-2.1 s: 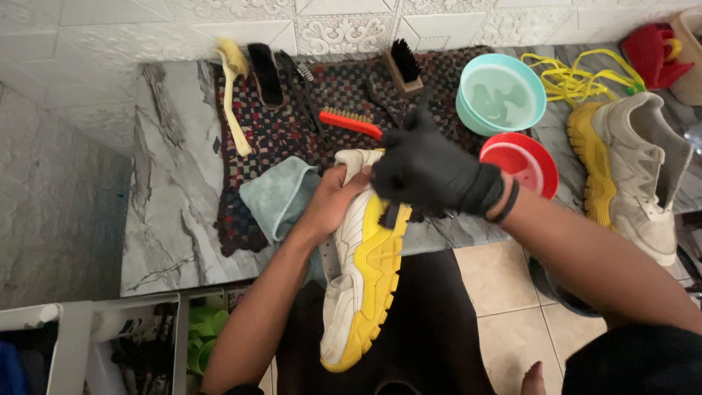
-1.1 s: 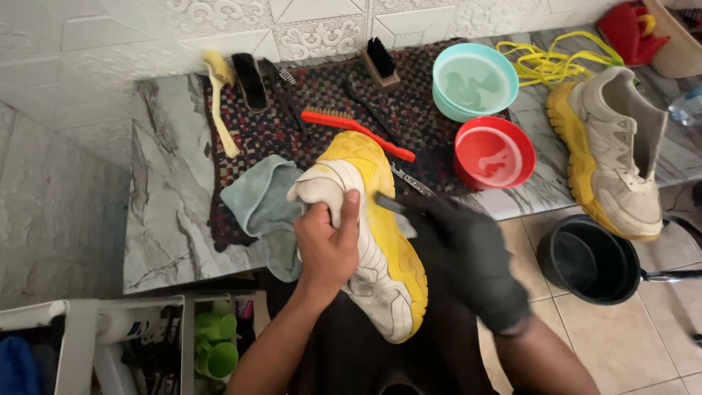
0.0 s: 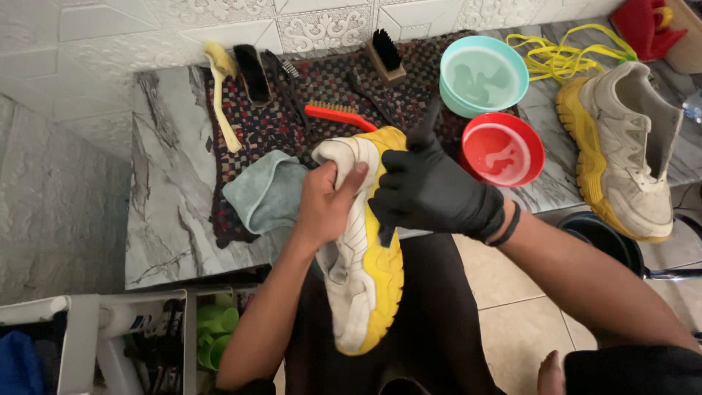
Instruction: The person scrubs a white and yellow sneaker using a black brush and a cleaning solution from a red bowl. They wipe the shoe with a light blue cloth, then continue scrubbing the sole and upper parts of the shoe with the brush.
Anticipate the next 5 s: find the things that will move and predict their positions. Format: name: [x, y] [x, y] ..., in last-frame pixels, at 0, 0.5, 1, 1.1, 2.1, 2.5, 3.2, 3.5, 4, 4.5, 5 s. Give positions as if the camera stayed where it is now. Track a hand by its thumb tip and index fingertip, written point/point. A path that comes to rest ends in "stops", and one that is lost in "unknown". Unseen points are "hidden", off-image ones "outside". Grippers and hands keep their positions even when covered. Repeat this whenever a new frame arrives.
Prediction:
white and yellow sneaker: [364, 244] [370, 242] [370, 237] [364, 240] [363, 237] [364, 238] [353, 243] [352, 236] [349, 239] [341, 240] [341, 241]
slim black scrubbing brush: [408, 176] [427, 184] [458, 159] [422, 204] [483, 166] [478, 137] [465, 143] [466, 132] [423, 152] [433, 135] [402, 144]
left hand: [363, 172]/[345, 203] [363, 172]/[343, 206] [361, 177]/[342, 210] [358, 176]/[340, 208] [359, 182]/[343, 211] [353, 182]/[339, 212] [334, 180]/[327, 206] [333, 181]/[327, 206] [327, 178]/[322, 200] [318, 174]/[318, 187] [314, 178]/[315, 178]
right hand: [376, 205]/[397, 207] [384, 208]/[403, 214] [395, 199]/[420, 207] [375, 231]/[408, 238] [439, 168]/[459, 185] [431, 129]/[460, 156] [411, 137]/[442, 166] [417, 134]/[437, 154] [395, 145]/[414, 170] [394, 131]/[406, 148] [378, 132]/[388, 151]

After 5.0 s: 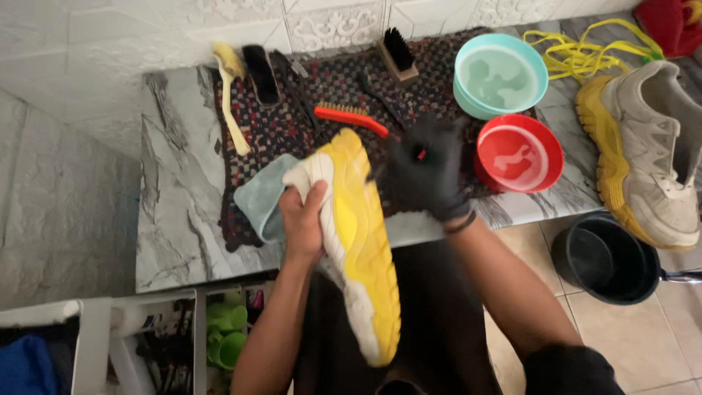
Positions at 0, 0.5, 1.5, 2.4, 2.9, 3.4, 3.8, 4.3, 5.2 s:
white and yellow sneaker: [351, 246] [350, 243] [354, 246] [384, 249] [375, 244] [383, 251] [374, 251] [370, 258] [358, 256]
slim black scrubbing brush: [417, 149] [409, 158] [563, 111] [473, 176] [511, 147] [481, 158] [507, 137] [452, 170] [475, 151]
left hand: [324, 182]/[325, 181] [327, 184]/[328, 188] [326, 197]/[329, 182] [375, 204]/[355, 232] [365, 195]/[352, 214] [375, 214]/[354, 236] [363, 217]/[352, 229] [368, 217]/[357, 232] [338, 209]/[360, 185]
right hand: [393, 137]/[402, 156] [406, 133]/[416, 150] [546, 122]/[533, 107] [447, 191]/[442, 185] [457, 179]/[458, 169] [458, 174]/[457, 175] [459, 164]/[460, 156] [425, 184]/[431, 183] [446, 161]/[449, 157]

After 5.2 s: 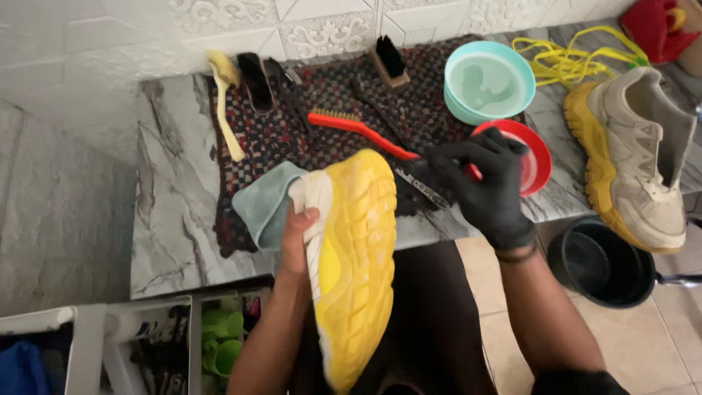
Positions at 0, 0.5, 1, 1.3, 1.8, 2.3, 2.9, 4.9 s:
white and yellow sneaker: [349, 263] [352, 278] [346, 282] [343, 266] [336, 261] [339, 253] stops
slim black scrubbing brush: [461, 159] [475, 167] [471, 171] [473, 169] [541, 120] [506, 178] [421, 117] [425, 133]
left hand: [329, 218]/[351, 194] [326, 236]/[341, 197] [308, 232]/[334, 207] [328, 212]/[326, 196] [325, 207]/[335, 183] [322, 193]/[344, 188] [332, 192]/[342, 196] [335, 194]/[352, 196]
right hand: [434, 169]/[436, 165] [434, 184]/[434, 180] [433, 181]/[437, 178] [455, 172]/[452, 158] [528, 138]/[519, 122] [485, 185]/[479, 184] [370, 183]/[388, 177] [388, 175]/[392, 169]

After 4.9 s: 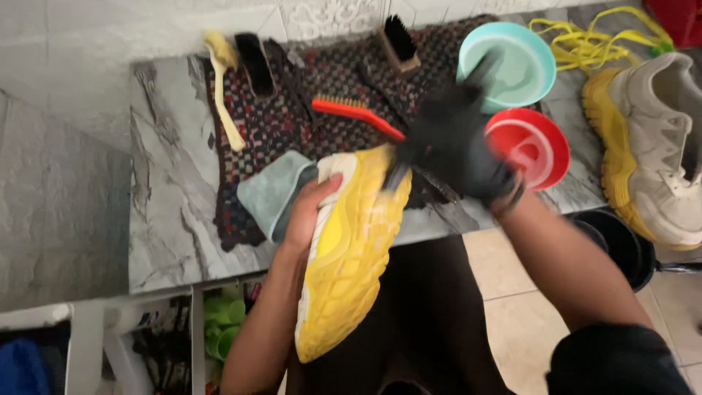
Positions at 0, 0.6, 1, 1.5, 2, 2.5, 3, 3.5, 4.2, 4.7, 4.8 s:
white and yellow sneaker: [347, 250] [346, 252] [351, 264] [351, 267] [339, 266] [344, 266] [340, 271] [345, 258] [341, 267] [338, 270] [341, 275]
slim black scrubbing brush: [441, 121] [504, 133] [474, 176] [437, 201] [476, 175] [458, 191] [453, 195] [442, 209] [454, 201] [471, 194] [463, 191]
left hand: [342, 185]/[359, 187] [336, 186]/[354, 180] [332, 196]/[341, 194] [326, 221]/[333, 207] [307, 225]/[313, 211] [307, 229]/[314, 211] [295, 240]/[304, 206] [313, 249]/[318, 220] [293, 240]/[300, 209] [283, 235]/[295, 210] [288, 233]/[302, 205]
right hand: [399, 165]/[404, 159] [459, 121]/[485, 157] [441, 181]/[450, 186] [410, 211]/[420, 209] [422, 183]/[434, 185] [423, 193]/[437, 200] [439, 208]/[435, 200] [407, 221]/[416, 214] [423, 205]/[423, 189] [431, 199]/[427, 186] [429, 201]/[425, 190]

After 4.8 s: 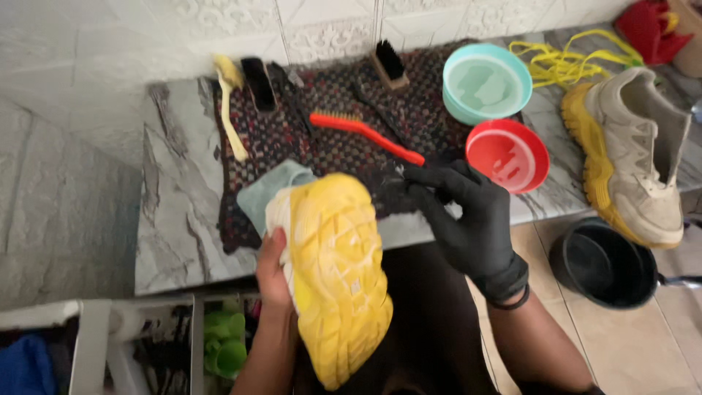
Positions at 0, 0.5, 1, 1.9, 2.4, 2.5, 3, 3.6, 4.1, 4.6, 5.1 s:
white and yellow sneaker: [336, 274] [338, 272] [331, 271] [358, 263] [353, 269] [359, 262] [349, 266] [344, 271] [346, 258] [362, 277] [369, 287]
slim black scrubbing brush: [443, 189] [421, 196] [446, 177] [427, 182] [442, 171] [427, 181] [444, 165] [543, 96] [561, 149] [546, 185] [462, 192]
left hand: [286, 234]/[300, 209] [293, 228]/[304, 210] [297, 220]/[311, 208] [328, 217]/[333, 214] [322, 220]/[330, 214] [328, 221]/[336, 212] [319, 221]/[327, 208] [293, 234]/[318, 208] [306, 221]/[319, 198] [329, 221]/[353, 211] [347, 231]/[363, 225]
right hand: [414, 199]/[410, 189] [396, 207]/[395, 192] [412, 184]/[411, 175] [383, 169]/[404, 200] [402, 161]/[422, 191] [385, 173]/[405, 201] [404, 157]/[420, 189] [517, 104]/[514, 91] [537, 163]/[530, 147] [528, 191]/[517, 179] [433, 207]/[429, 205]

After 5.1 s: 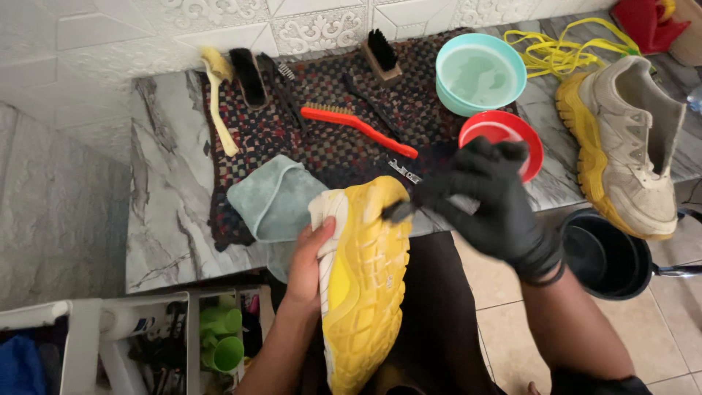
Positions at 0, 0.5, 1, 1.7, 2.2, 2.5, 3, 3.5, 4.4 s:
slim black scrubbing brush: [452, 184] [441, 196] [471, 171] [465, 166] [471, 160] [477, 147] [431, 149] [451, 138] [469, 159]
left hand: [337, 225]/[354, 218] [341, 220]/[348, 218] [338, 222]/[346, 219] [327, 220]/[339, 217] [336, 218]/[345, 217] [332, 222]/[340, 224] [339, 226]/[353, 227] [341, 227]/[350, 222] [330, 226]/[339, 221]
right hand: [423, 200]/[419, 198] [414, 215]/[416, 207] [437, 194]/[432, 190] [431, 180]/[440, 184] [416, 161]/[445, 186] [425, 153]/[450, 178] [378, 189]/[417, 190] [407, 132]/[441, 158] [423, 147]/[443, 175]

